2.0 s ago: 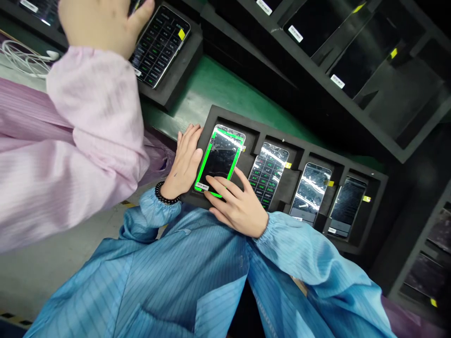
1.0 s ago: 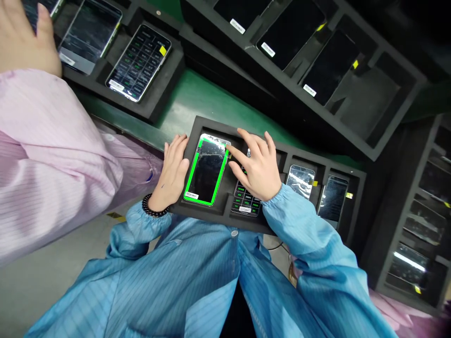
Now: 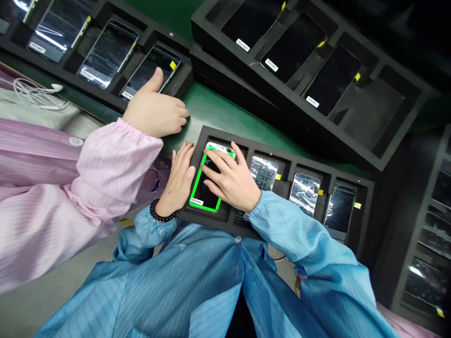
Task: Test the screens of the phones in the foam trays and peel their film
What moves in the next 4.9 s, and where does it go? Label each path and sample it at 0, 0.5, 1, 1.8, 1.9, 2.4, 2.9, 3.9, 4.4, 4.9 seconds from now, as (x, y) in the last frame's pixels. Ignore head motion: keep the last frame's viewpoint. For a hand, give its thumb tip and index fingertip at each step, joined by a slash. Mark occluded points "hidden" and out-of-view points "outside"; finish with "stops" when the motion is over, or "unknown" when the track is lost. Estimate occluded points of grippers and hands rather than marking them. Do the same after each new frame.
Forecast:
left hand: (192, 168)/(197, 145) (192, 169)/(197, 146) (191, 169)/(196, 146) (191, 166)/(196, 145) (191, 166)/(196, 145) (191, 166)/(197, 146) (191, 166)/(197, 145) (191, 167)/(196, 146) (192, 150)/(195, 126) (212, 70)/(218, 84)
right hand: (205, 176)/(202, 165) (248, 161)/(243, 147) (233, 169)/(233, 155) (192, 218)/(189, 205) (200, 202)/(195, 190) (210, 159)/(208, 147) (216, 198)/(212, 185) (235, 173)/(231, 162) (245, 177)/(244, 153) (222, 207)/(217, 200)

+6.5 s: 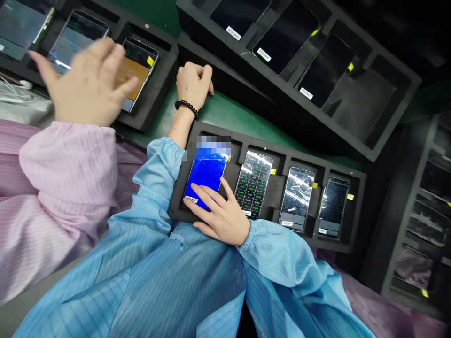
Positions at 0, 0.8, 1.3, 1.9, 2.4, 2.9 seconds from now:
smartphone with silver frame: (206, 177) (207, 178) (203, 183) (214, 183) (198, 172) (224, 175)
clear screen film with yellow tab: (206, 177) (207, 178) (203, 183) (214, 183) (198, 172) (224, 175)
left hand: (205, 63)/(207, 84) (214, 149)/(212, 148) (194, 149)/(207, 145) (201, 150)/(219, 157) (167, 125)/(167, 101) (207, 170)/(206, 146)
right hand: (192, 222)/(186, 200) (253, 235)/(249, 216) (263, 226)/(256, 208) (267, 185)/(269, 165) (262, 219)/(253, 207) (245, 228)/(240, 211)

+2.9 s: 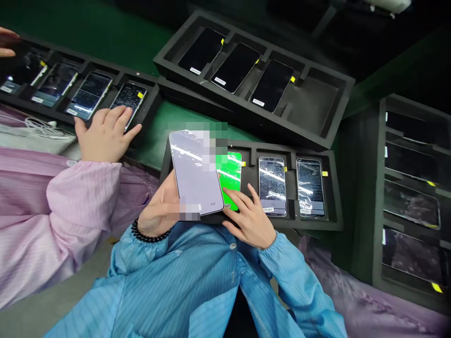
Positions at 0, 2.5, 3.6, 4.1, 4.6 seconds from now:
smartphone with silver frame: (197, 173) (259, 223) (182, 177) stops
clear screen film with yellow tab: (197, 173) (219, 174) (182, 177) stops
left hand: (179, 168)/(180, 150) (222, 184)/(234, 169) (178, 211)/(182, 167) (167, 209)/(182, 171) (181, 207)/(181, 162)
right hand: (223, 221)/(218, 206) (286, 187)/(271, 172) (222, 220)/(216, 209) (222, 219)/(216, 203) (224, 219)/(216, 203)

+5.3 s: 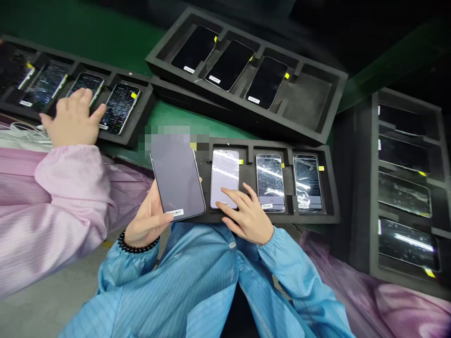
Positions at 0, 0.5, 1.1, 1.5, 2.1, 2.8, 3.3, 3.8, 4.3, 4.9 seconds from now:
left hand: (178, 210)/(173, 164) (171, 207)/(173, 164) (185, 207)/(180, 167) (183, 203)/(180, 165) (163, 181)/(171, 160) (169, 176)/(160, 149) (169, 199)/(176, 182) (168, 214)/(180, 196) (164, 196)/(174, 178) (185, 194)/(192, 174)

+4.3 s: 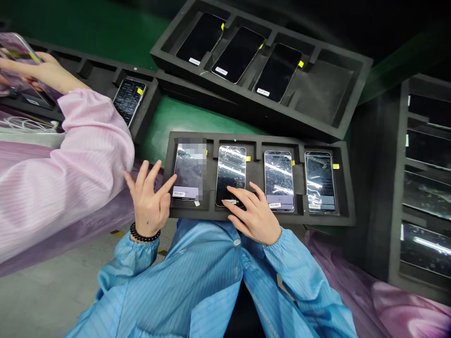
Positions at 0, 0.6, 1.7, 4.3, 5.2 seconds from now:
smartphone with silver frame: (231, 176) (231, 176) (231, 175) (280, 231) (273, 206)
clear screen film with yellow tab: (231, 176) (231, 176) (231, 175) (270, 189) (273, 206)
left hand: (169, 192)/(180, 175) (191, 191)/(198, 172) (222, 180)/(222, 170) (259, 194)/(294, 201) (239, 173)/(282, 179)
right hand: (229, 213)/(225, 203) (230, 214)/(225, 205) (232, 216)/(224, 205) (376, 219)/(327, 196) (353, 316)/(300, 270)

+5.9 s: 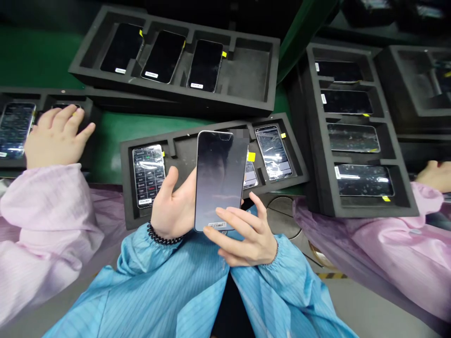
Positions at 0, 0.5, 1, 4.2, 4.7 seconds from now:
smartphone with silver frame: (221, 181) (218, 182) (193, 164) stops
clear screen film with yellow tab: (221, 181) (218, 182) (193, 164) stops
left hand: (177, 162)/(211, 151) (178, 161)/(212, 151) (173, 151)/(193, 144) unknown
right hand: (222, 247)/(206, 232) (221, 242)/(204, 227) (232, 216)/(222, 199) (215, 170)/(210, 168) (219, 173)/(212, 170)

